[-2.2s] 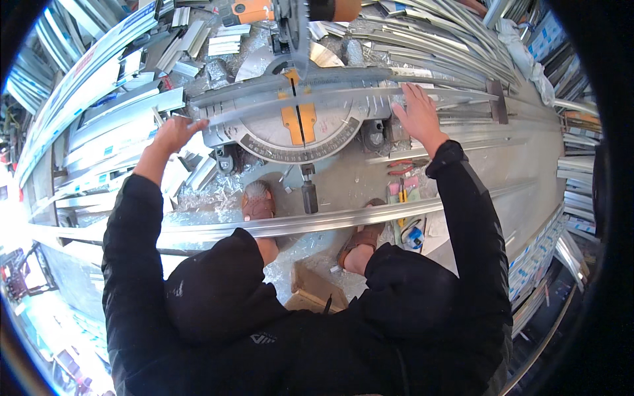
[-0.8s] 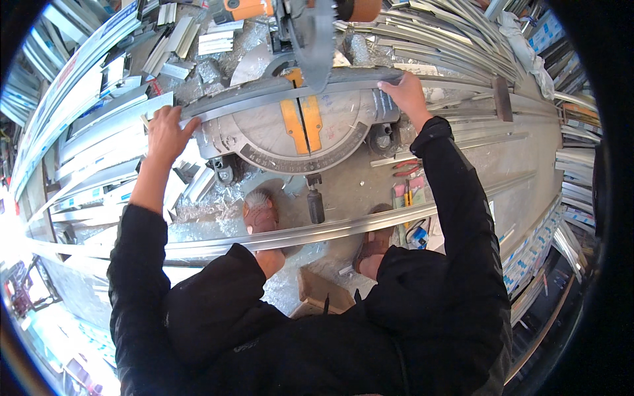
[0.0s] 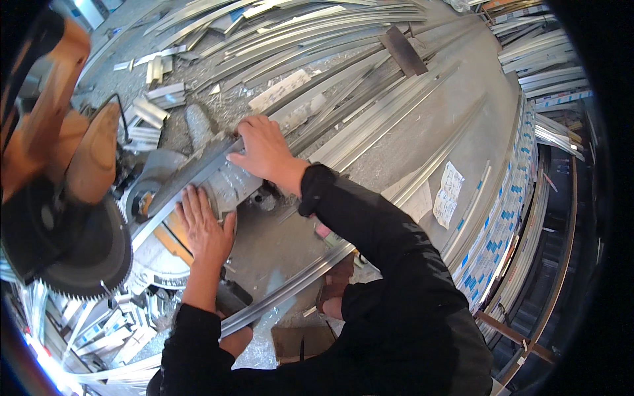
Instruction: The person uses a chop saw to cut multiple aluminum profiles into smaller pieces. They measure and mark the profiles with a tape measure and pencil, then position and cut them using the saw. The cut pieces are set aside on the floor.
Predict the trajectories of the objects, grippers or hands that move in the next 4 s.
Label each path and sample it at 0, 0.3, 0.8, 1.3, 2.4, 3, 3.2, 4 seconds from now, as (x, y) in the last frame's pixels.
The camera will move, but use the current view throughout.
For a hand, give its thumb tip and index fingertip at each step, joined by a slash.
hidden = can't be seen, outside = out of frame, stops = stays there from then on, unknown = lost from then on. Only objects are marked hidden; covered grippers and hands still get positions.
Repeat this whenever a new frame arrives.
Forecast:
dark steel stop plate: (403, 51) (402, 50) (402, 56) (402, 54) (387, 60) stops
right hand: (238, 151)/(248, 131) (411, 60)/(416, 62) (428, 60)/(429, 58) (421, 53)/(427, 58) (404, 64)/(404, 60) (416, 61)/(415, 67) (417, 66)/(421, 63) (320, 67)/(320, 59)

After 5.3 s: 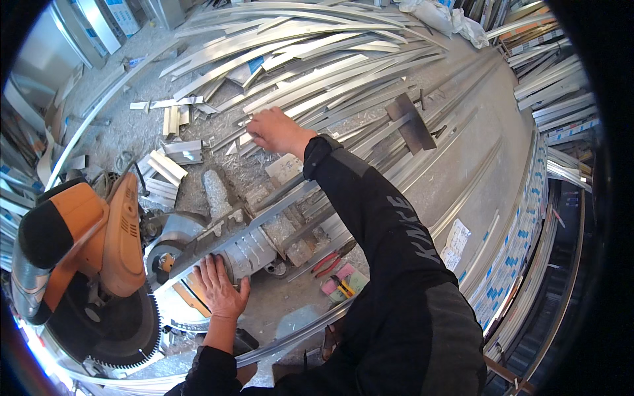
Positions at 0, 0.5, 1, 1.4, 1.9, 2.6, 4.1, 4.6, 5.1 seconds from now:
orange and grey chop saw head: (89, 267) (89, 267) (89, 267) (89, 267) (89, 267) (89, 267) (89, 267) (89, 267) (117, 289)
long thin aluminum profile: (188, 269) (189, 269) (190, 270) (188, 269) (198, 258) (200, 252) (150, 297) (146, 290) (154, 277)
right hand: (257, 142)/(255, 135) (287, 148)/(288, 144) (292, 150)/(291, 148) (281, 142)/(283, 136) (356, 205)/(357, 202) (363, 172)/(362, 167) (387, 215)/(388, 207) (179, 287)/(179, 194) (85, 333)/(113, 281)

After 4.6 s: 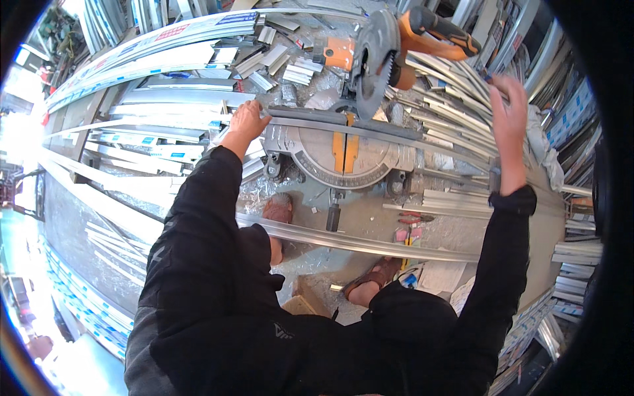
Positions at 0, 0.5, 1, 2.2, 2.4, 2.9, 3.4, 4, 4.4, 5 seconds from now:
orange and grey chop saw head: (384, 57) (380, 74) (376, 108) (377, 116) (376, 117) (372, 119) (373, 118) (374, 96) stops
long thin aluminum profile: (292, 122) (300, 124) (300, 123) (296, 122) (297, 122) (295, 122) (295, 121) (280, 124) (251, 131) (256, 150)
short thin aluminum profile: hidden hidden hidden hidden hidden hidden hidden (416, 146) (420, 161) (427, 229)
left hand: (275, 117)/(261, 112) (283, 123)/(265, 120) (284, 121)/(266, 119) (278, 121)/(258, 116) (278, 121)/(257, 115) (278, 121)/(258, 115) (279, 121)/(260, 116) (258, 122)/(243, 117) (233, 128)/(218, 121) (250, 148)/(236, 141)
right hand: (494, 90)/(497, 83) (420, 56)/(437, 71) (405, 127)/(422, 126) (377, 180)/(401, 177) (376, 183)/(400, 178) (375, 186)/(397, 180) (374, 188)/(398, 181) (466, 121)/(466, 114) (423, 169)/(424, 161) (427, 233)/(428, 228)

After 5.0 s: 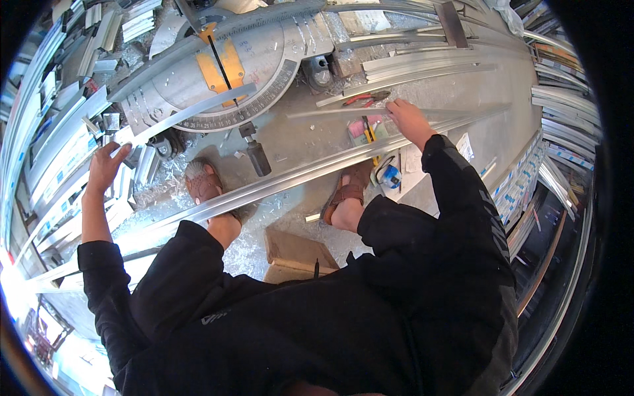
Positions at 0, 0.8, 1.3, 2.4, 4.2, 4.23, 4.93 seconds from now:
orange and grey chop saw head: (193, 8) (193, 8) (193, 8) outside (228, 19) stops
long thin aluminum profile: (139, 140) (183, 124) (176, 73) stops
short thin aluminum profile: (386, 110) (344, 106) stops
left hand: (129, 146)/(117, 147) (123, 161)/(114, 163) (130, 104)/(118, 106) (145, 91)/(123, 105) stops
right hand: (388, 116)/(388, 109) (402, 76)/(402, 64) (487, 68)/(502, 57) unknown

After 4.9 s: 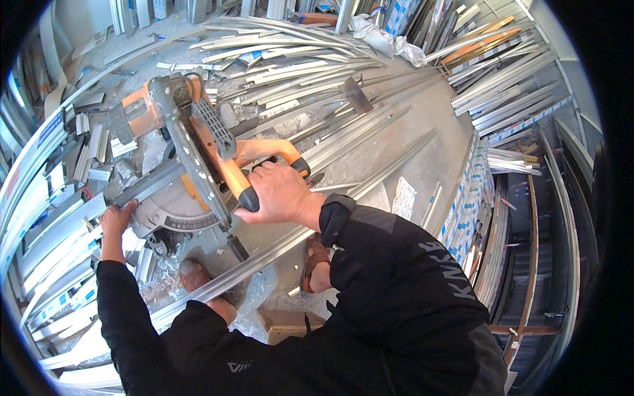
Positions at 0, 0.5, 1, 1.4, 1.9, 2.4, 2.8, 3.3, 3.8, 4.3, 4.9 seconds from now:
orange and grey chop saw head: (200, 144) (193, 114) (170, 125) (170, 125) (170, 125) (170, 125) (170, 125) (170, 125) (184, 97) (205, 136) (200, 136)
long thin aluminum profile: (158, 185) (153, 190) (130, 215) (139, 228) (182, 234) (228, 204) (203, 175) (205, 159) (197, 161) (173, 176) (162, 182)
short thin aluminum profile: hidden (262, 125) (278, 143) (330, 187) (299, 176) stops
left hand: (136, 202)/(116, 211) (137, 203)/(119, 215) (123, 222)/(107, 225) (130, 236)/(114, 239) (167, 242)/(157, 244) (142, 246)/(130, 253) (111, 235)/(98, 239) (132, 207)/(116, 215) (137, 201)/(119, 213) stops
right hand: (243, 213)/(259, 187) (285, 67)/(279, 59) (286, 144)/(283, 138) (328, 194)/(323, 191) (294, 196)/(286, 175) (335, 156)/(333, 148) (312, 130)/(310, 118) (368, 109)/(372, 97) (181, 31)/(207, 16) (231, 176)/(252, 152) (241, 201)/(261, 179)

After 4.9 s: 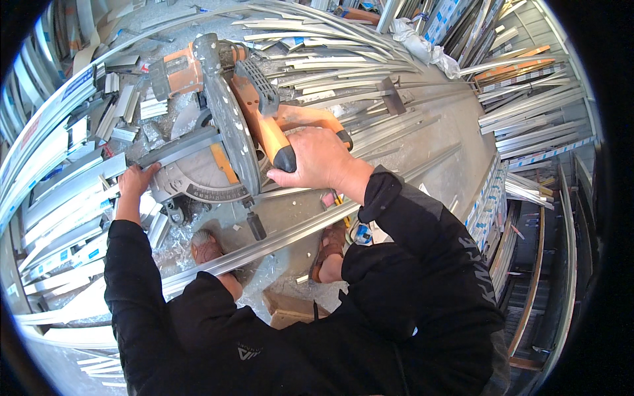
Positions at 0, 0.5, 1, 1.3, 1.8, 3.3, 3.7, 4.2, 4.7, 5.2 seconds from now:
orange and grey chop saw head: (236, 109) (236, 112) (235, 113) (234, 114) (238, 90) (227, 75) stops
long thin aluminum profile: (188, 149) (188, 150) (187, 149) (187, 149) (182, 154) (258, 184) (249, 152) (230, 136) (282, 191) (347, 184)
left hand: (160, 165)/(139, 173) (160, 165)/(138, 173) (158, 165)/(137, 173) (159, 165)/(138, 174) (158, 168)/(137, 176) (178, 210)/(164, 212) (139, 206)/(128, 206) (153, 174)/(134, 161) (160, 258)/(148, 259) (318, 212)/(305, 214)
right hand: (275, 176)/(297, 158) (274, 182)/(298, 162) (277, 187)/(294, 166) (277, 190)/(296, 167) (330, 65)/(328, 53) (361, 156)/(360, 151) (338, 127)/(337, 119) (323, 110)/(324, 99) (360, 157)/(359, 149) (357, 180)/(344, 178)

